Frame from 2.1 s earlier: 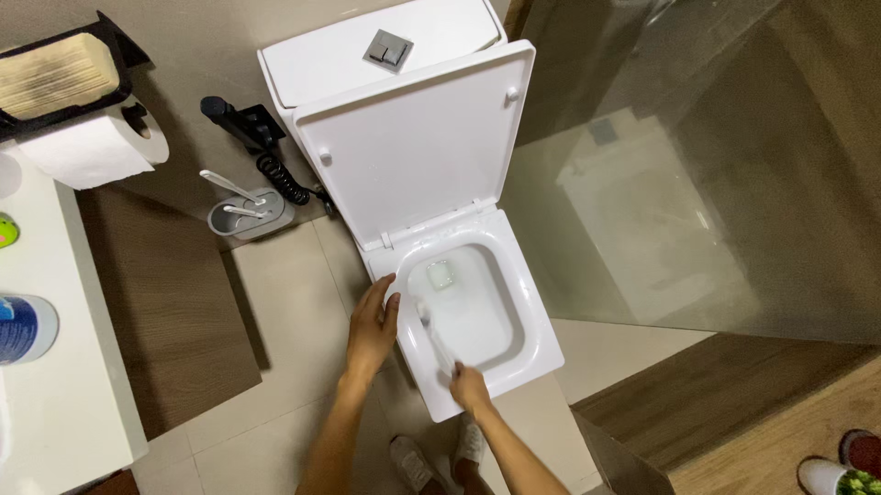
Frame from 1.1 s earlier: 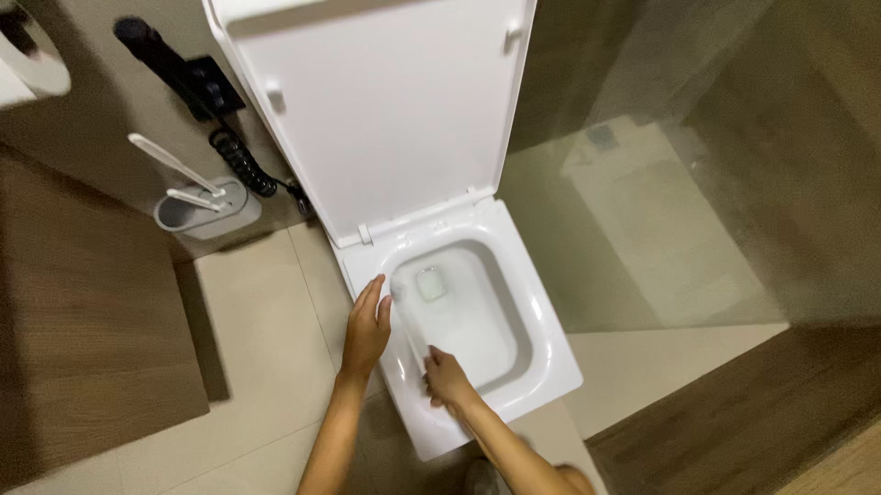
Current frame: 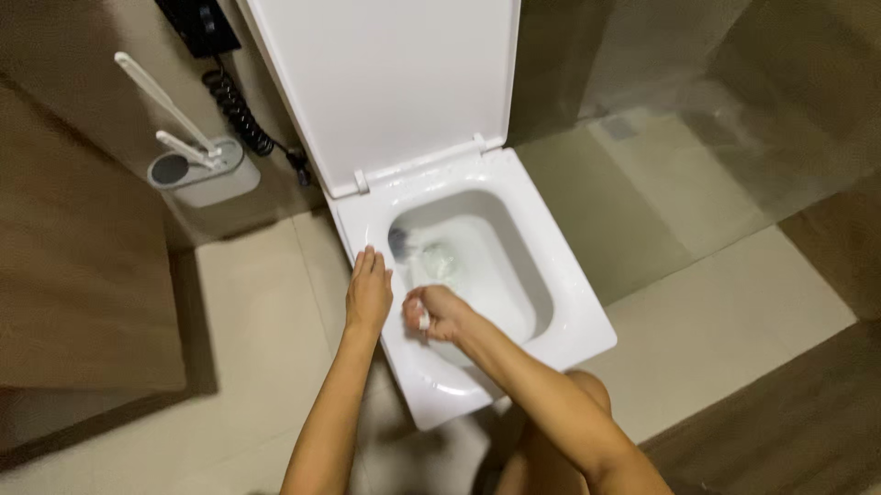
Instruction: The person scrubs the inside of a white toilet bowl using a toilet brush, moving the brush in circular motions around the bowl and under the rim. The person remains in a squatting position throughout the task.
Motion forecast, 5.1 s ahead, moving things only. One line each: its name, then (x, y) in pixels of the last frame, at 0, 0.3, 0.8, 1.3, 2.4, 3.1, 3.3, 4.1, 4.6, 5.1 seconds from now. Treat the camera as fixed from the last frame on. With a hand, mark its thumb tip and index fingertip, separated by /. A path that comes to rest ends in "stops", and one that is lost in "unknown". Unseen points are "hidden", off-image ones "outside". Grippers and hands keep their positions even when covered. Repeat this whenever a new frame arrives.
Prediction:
white toilet brush with grey head: (412, 278) (423, 279) (428, 270) (431, 262) (424, 248) (437, 237) (455, 227) (508, 289) (531, 231) (566, 250)
right hand: (408, 298)/(409, 299) (411, 295)/(412, 294) (417, 283)/(419, 281) (418, 268)/(423, 266) (407, 249)/(409, 248) (436, 246)/(445, 244) (435, 233)/(442, 237) (532, 287)/(522, 286) (563, 246)/(544, 242) (603, 238)/(596, 238)

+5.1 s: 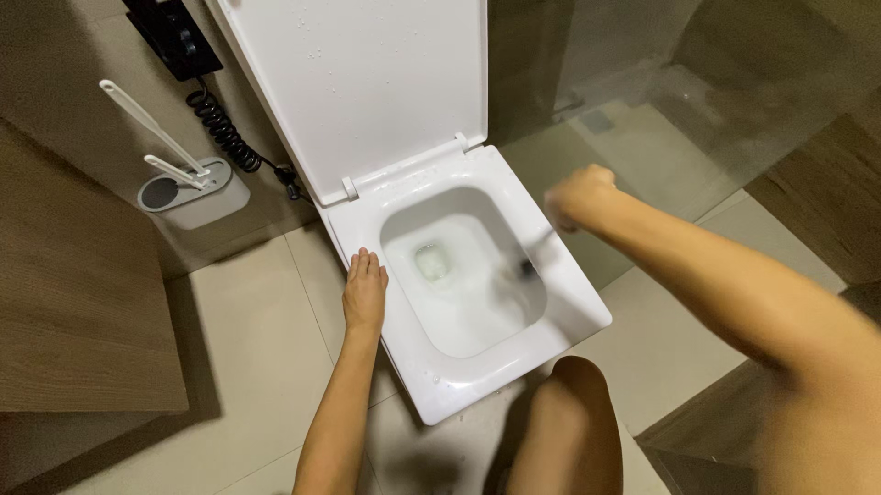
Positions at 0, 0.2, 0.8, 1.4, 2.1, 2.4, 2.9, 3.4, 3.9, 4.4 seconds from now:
white toilet brush with grey head: (545, 237) (509, 206) (505, 217) (497, 216) (521, 234) (529, 231) (488, 321) (480, 331) (486, 318) (494, 313)
right hand: (577, 222)/(572, 223) (544, 203)/(542, 204) (536, 228)/(534, 231) (527, 227)/(523, 227) (542, 228)/(541, 229) (553, 223)/(554, 225) (526, 310)/(525, 305) (529, 316)/(527, 311) (523, 320)/(519, 318) (517, 323)/(513, 323)

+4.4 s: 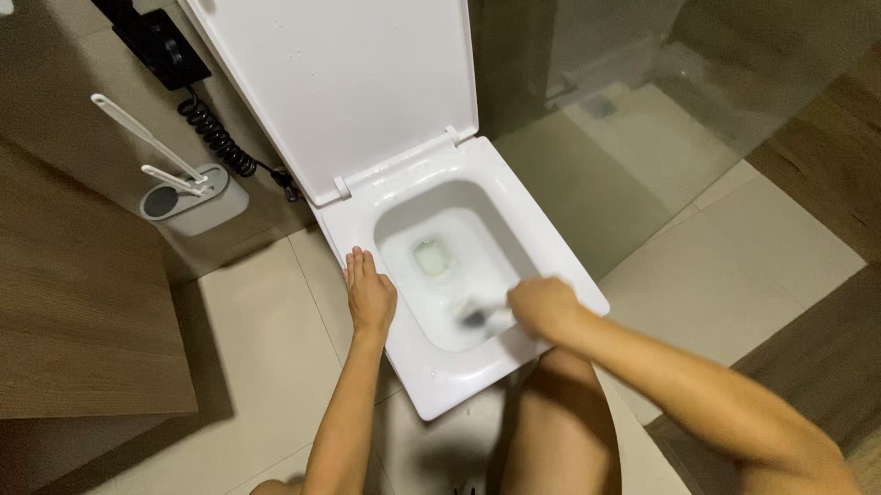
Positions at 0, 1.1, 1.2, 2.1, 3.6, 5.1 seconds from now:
white toilet brush with grey head: (502, 309) (443, 287) (477, 312) (454, 279) (482, 313) (474, 230)
right hand: (526, 319)/(522, 318) (469, 297)/(473, 303) (508, 317)/(511, 319) (491, 295)/(491, 300) (509, 314)/(509, 312) (471, 241)/(463, 251)

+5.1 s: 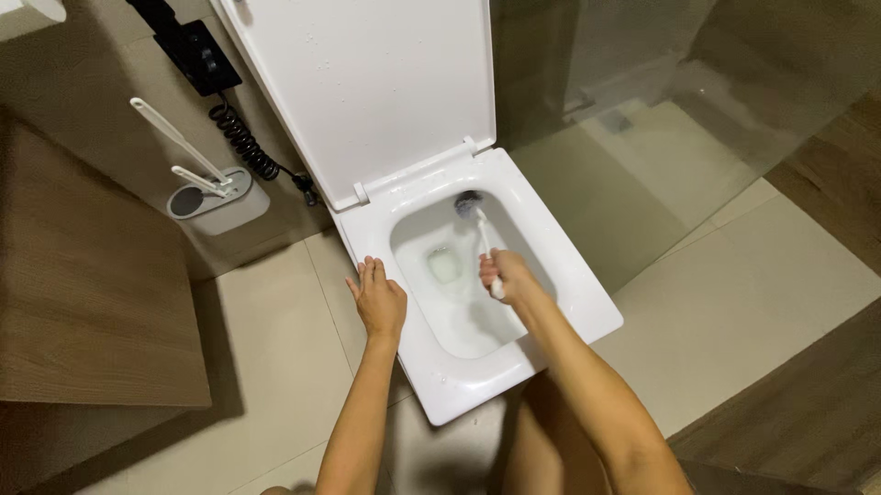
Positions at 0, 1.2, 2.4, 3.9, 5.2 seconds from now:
white toilet brush with grey head: (485, 241) (428, 263) (408, 249) (438, 245) (490, 296)
right hand: (482, 251)/(474, 260) (433, 277)/(426, 283) (403, 250)/(406, 251) (422, 258)/(428, 254) (519, 295)/(529, 299)

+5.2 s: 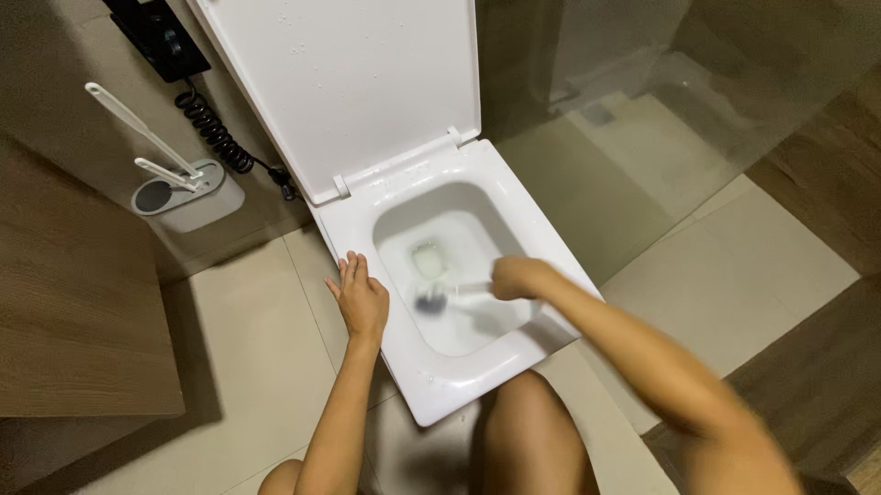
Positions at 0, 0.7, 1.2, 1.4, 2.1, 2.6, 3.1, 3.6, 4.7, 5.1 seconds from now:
white toilet brush with grey head: (469, 289) (434, 277) (477, 310) (441, 261) (417, 263) (455, 284) (495, 316) (495, 314) (472, 296) (466, 282)
right hand: (499, 288)/(509, 291) (466, 297)/(461, 298) (514, 300)/(515, 292) (448, 271)/(446, 265) (427, 269)/(439, 278) (458, 285)/(472, 287) (504, 318)/(519, 317) (503, 319)/(514, 317) (487, 297)/(484, 299) (479, 290)/(474, 292)

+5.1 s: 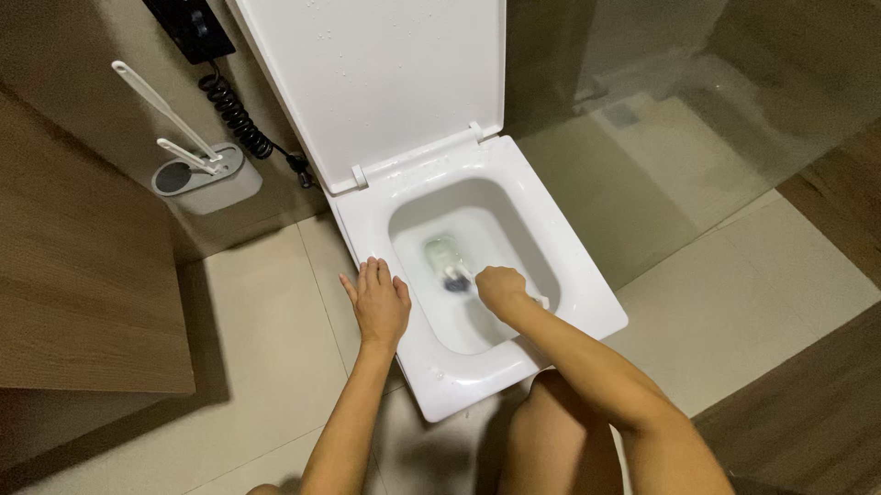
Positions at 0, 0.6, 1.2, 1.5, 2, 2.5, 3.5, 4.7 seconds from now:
white toilet brush with grey head: (480, 283) (480, 272) (504, 287) (491, 274) (488, 273) (540, 301) (524, 285) (529, 293)
right hand: (493, 292)/(487, 294) (489, 275)/(489, 280) (518, 290)/(525, 291) (502, 276)/(504, 278) (504, 291)/(503, 285) (613, 299)/(578, 295) (568, 293)/(548, 278) (572, 306)/(548, 296)

